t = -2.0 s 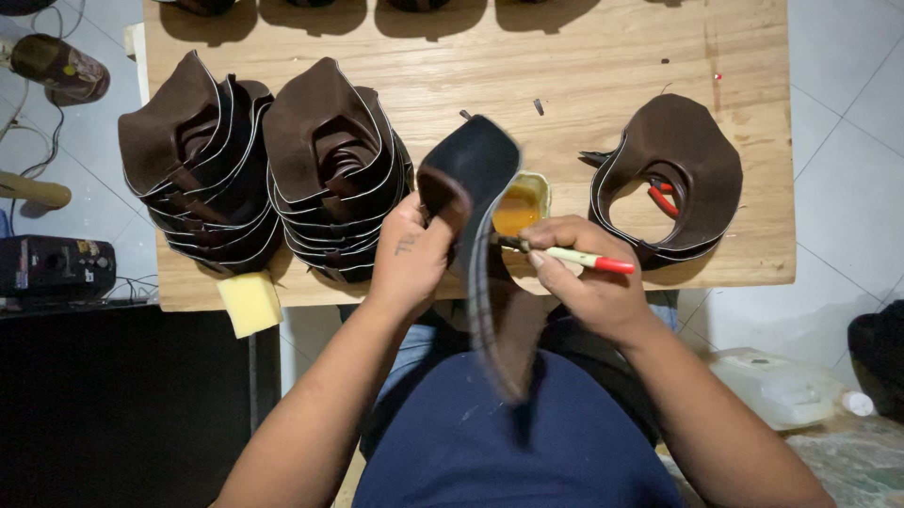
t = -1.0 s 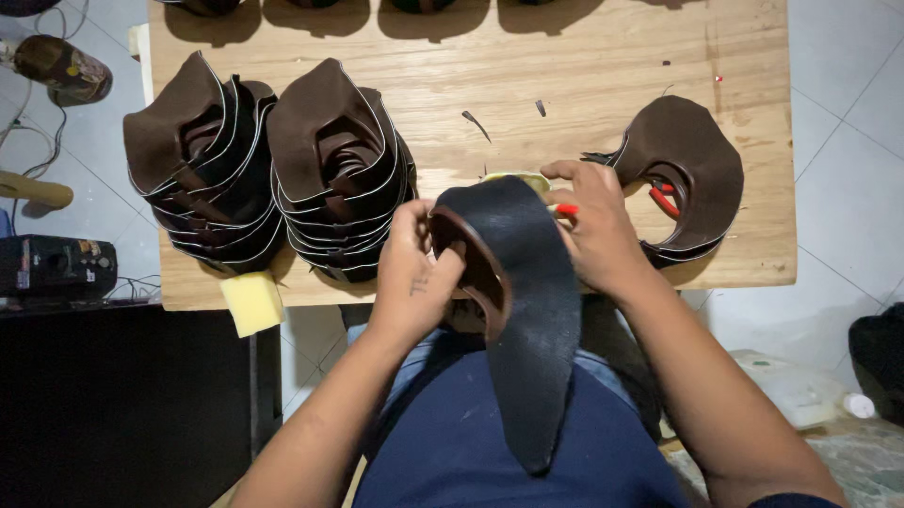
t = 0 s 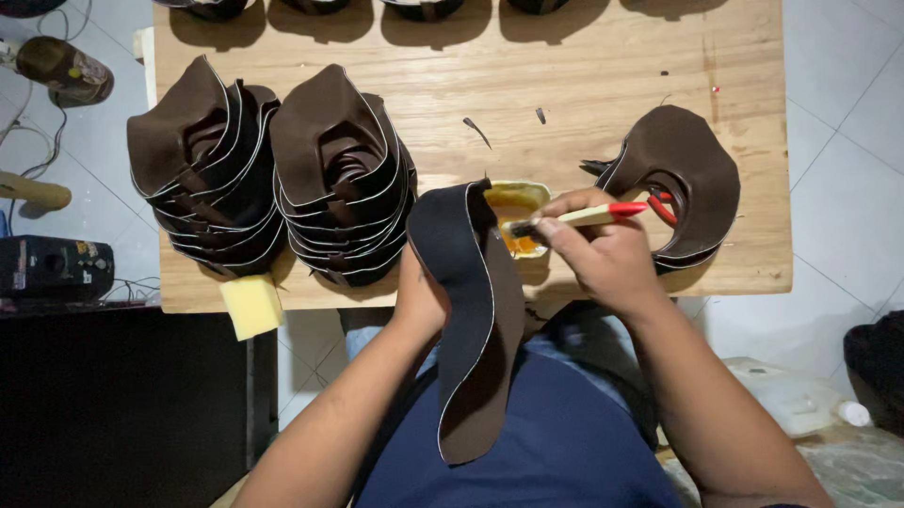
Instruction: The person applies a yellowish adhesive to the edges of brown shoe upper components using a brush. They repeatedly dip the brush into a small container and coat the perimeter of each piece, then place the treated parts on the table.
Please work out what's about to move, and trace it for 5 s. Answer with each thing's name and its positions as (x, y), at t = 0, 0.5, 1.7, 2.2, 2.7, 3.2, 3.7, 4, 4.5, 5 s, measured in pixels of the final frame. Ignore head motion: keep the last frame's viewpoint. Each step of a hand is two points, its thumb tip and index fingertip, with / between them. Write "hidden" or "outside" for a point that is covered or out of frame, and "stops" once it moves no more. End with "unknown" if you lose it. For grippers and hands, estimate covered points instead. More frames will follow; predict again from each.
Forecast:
brown and black shoe upper: (470, 299) (479, 294) (491, 275) (472, 267) (473, 264) (461, 249) (458, 239) (450, 232) (451, 219) (445, 220)
cream brush with red tip: (579, 217) (571, 225) (587, 220) (589, 234) (574, 231) (574, 250) (593, 254) (588, 261) (547, 221) (597, 243)
left hand: (473, 241)/(473, 218) (496, 253)/(481, 208) (498, 255)/(505, 243) (498, 271)/(498, 248) (491, 268)/(492, 248) (481, 248)/(475, 216) (482, 254)/(477, 233) (479, 243)/(474, 233) (437, 241)/(445, 236) (465, 229)/(458, 239)
right hand: (551, 227)/(551, 217) (542, 242)/(544, 237) (551, 229)/(551, 214) (562, 243)/(561, 234) (544, 239)/(548, 234) (548, 259)/(547, 254) (559, 256)/(563, 245) (561, 261)/(558, 250) (526, 230)/(529, 216) (575, 248)/(573, 233)

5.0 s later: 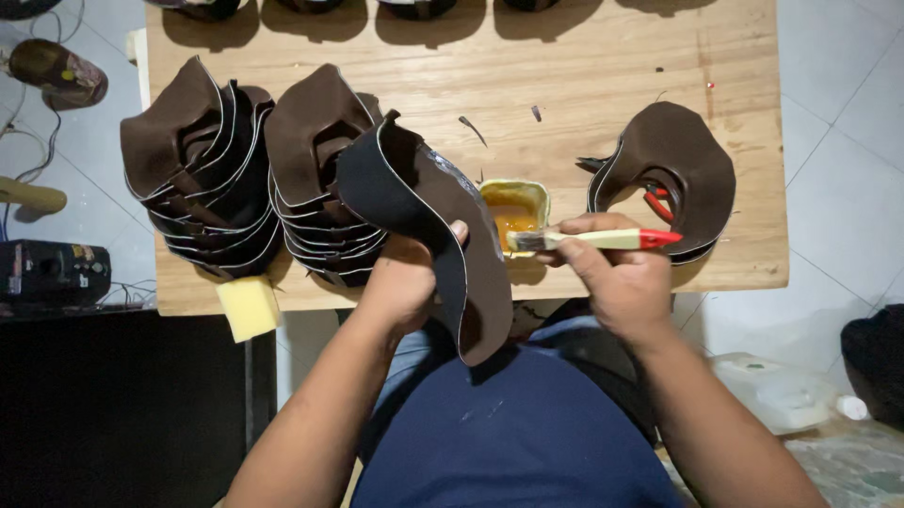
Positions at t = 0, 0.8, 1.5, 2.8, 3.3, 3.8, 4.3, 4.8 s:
brown and black shoe upper: (441, 219) (446, 222) (406, 196) (427, 334) (412, 320) (421, 336) (414, 322) (410, 320)
cream brush with red tip: (593, 240) (576, 242) (603, 273) (593, 246) (610, 254) (589, 252) (613, 246) (596, 256)
left hand: (461, 228)/(455, 237) (458, 248)/(463, 229) (431, 197)/(445, 182) (475, 283)/(487, 301) (453, 268)/(473, 274) (466, 279)/(480, 297) (465, 272)/(490, 279) (463, 268)/(489, 269)
right hand: (571, 246)/(569, 231) (550, 251)/(550, 241) (569, 272)/(573, 260) (562, 255)/(565, 242) (569, 261)/(574, 253) (557, 260)/(558, 248) (580, 251)/(583, 234) (567, 263)/(570, 248)

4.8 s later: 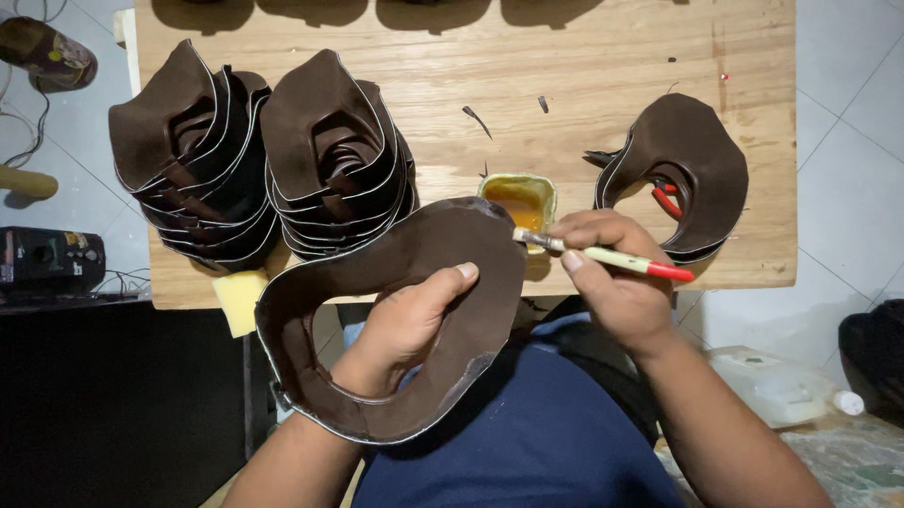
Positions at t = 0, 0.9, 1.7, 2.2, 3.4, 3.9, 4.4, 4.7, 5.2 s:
brown and black shoe upper: (412, 319) (449, 288) (471, 290) (473, 296) (470, 286) stops
cream brush with red tip: (605, 255) (575, 229) (593, 188) (572, 187) (594, 217) (586, 218) (598, 235) (591, 251) (581, 264)
left hand: (467, 266)/(494, 267) (456, 249)/(471, 238) (491, 260)/(501, 222) (490, 269)/(505, 222) (486, 270)/(500, 243) (485, 271)/(503, 231) (494, 285)/(492, 273) (489, 269)/(495, 256) (483, 269)/(491, 252)
right hand: (574, 262)/(578, 247) (559, 235)/(564, 216) (560, 192)/(565, 180) (542, 195)/(545, 180) (570, 226)/(571, 212) (557, 224)/(559, 209) (569, 243)/(570, 227) (557, 254)/(561, 241) (557, 270)/(558, 257)

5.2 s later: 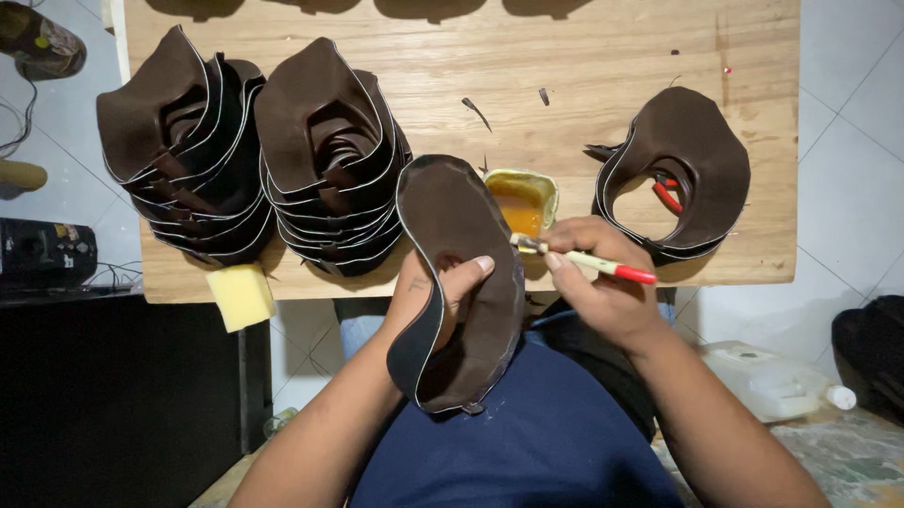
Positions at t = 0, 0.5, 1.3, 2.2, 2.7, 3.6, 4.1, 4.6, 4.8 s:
brown and black shoe upper: (463, 279) (465, 283) (461, 278) (444, 250) (442, 207) (791, 106) outside outside (782, 6)
cream brush with red tip: (582, 260) (575, 252) (575, 252) (610, 196) (592, 190) stops
left hand: (482, 264)/(491, 247) (486, 265)/(493, 241) (488, 265)/(493, 256) (457, 229)/(463, 219) (460, 180)/(472, 180) (438, 255)/(443, 251) (437, 272)/(443, 267) (441, 281)/(446, 276) (443, 285)/(448, 284)
right hand: (557, 266)/(558, 253) (549, 256)/(550, 243) (551, 258)/(549, 242) (588, 193)/(595, 183) (551, 317)/(552, 272) (748, 218)/(758, 201) (777, 61)/(770, 41) (785, 33)/outside (765, 43)/outside

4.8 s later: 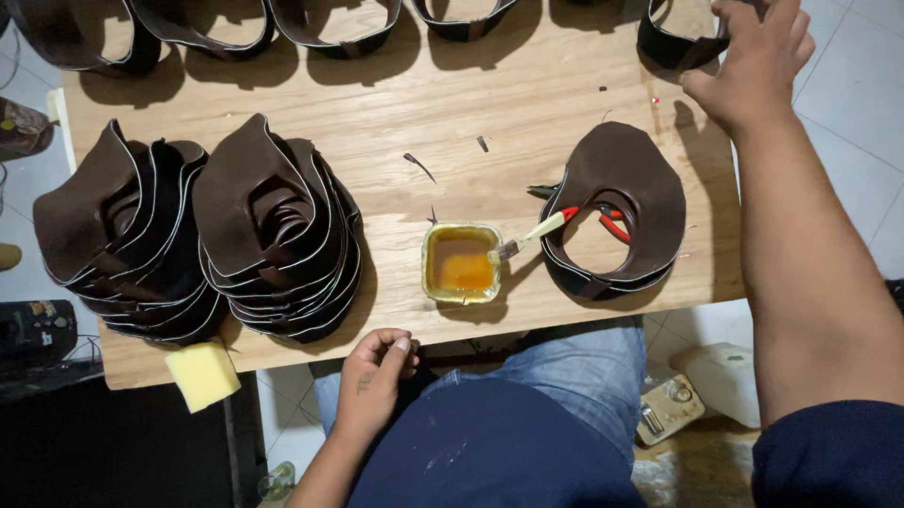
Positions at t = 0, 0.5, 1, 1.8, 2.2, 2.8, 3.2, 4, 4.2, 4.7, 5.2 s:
brown and black shoe upper: (620, 195) (620, 195) (620, 195) (620, 195) (621, 196) (745, 219) (392, 281) (390, 321) (388, 312) (384, 314) (402, 305)
cream brush with red tip: (537, 231) (537, 231) (537, 231) (537, 231) (537, 231) (537, 231) (537, 231) (554, 226) (550, 216) (483, 241) (542, 241)
small square glue container: (462, 262) (462, 262) (462, 262) (462, 262) (462, 262) (462, 262) (462, 262) (448, 276) (443, 274) (433, 304) (433, 304)
left hand: (408, 335)/(414, 332) (429, 419)/(438, 415) (408, 384)/(412, 367) (411, 349)/(403, 322) (405, 338)/(401, 312) (398, 334)/(400, 322) (412, 296)/(408, 276) (409, 315)/(425, 312) (404, 303)/(410, 276) (401, 301)/(408, 294) (424, 299)/(424, 293)
right hand: (683, 73)/(716, 4) (548, 350)/(528, 293) (510, 474)/(467, 375) (563, 314)/(574, 294) (612, 274)/(617, 244) (798, 237)/(801, 237) (492, 355)/(501, 334) (534, 216)/(519, 224) (530, 213)/(520, 213) (465, 257)/(472, 244) (505, 262)/(503, 250)

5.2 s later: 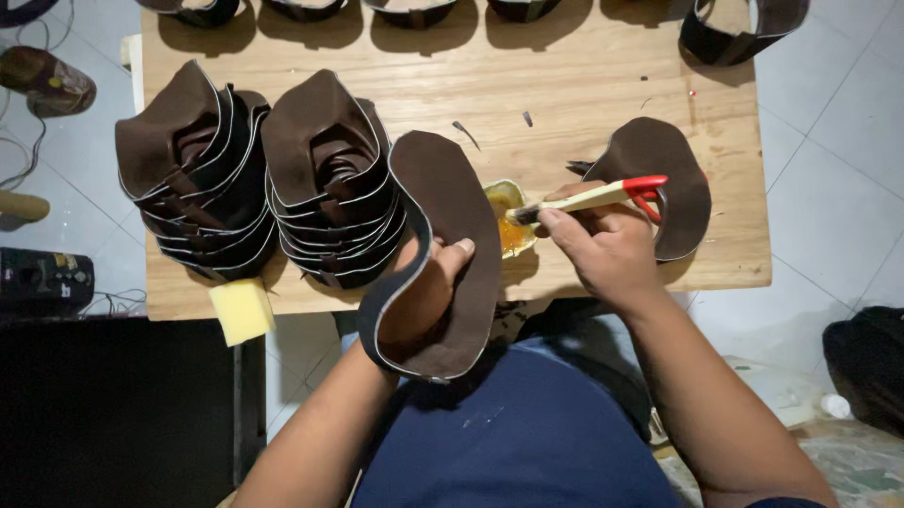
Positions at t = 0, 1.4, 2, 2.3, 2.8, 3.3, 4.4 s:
brown and black shoe upper: (445, 254) (457, 255) (449, 225) (447, 216) (453, 228) (445, 231) (409, 233)
cream brush with red tip: (588, 199) (577, 210) (575, 215) (573, 229) (561, 216) (561, 213) (515, 211)
left hand: (468, 249)/(466, 247) (481, 231)/(485, 232) (480, 250)/(479, 221) (480, 247)/(480, 227) (483, 259)/(458, 259) (482, 263)/(466, 244) (418, 222)/(421, 215)
right hand: (550, 217)/(548, 208) (543, 224)/(541, 208) (540, 230)/(540, 218) (539, 236)/(541, 221) (530, 226)/(531, 208) (529, 223)/(531, 205) (507, 223)/(516, 205)

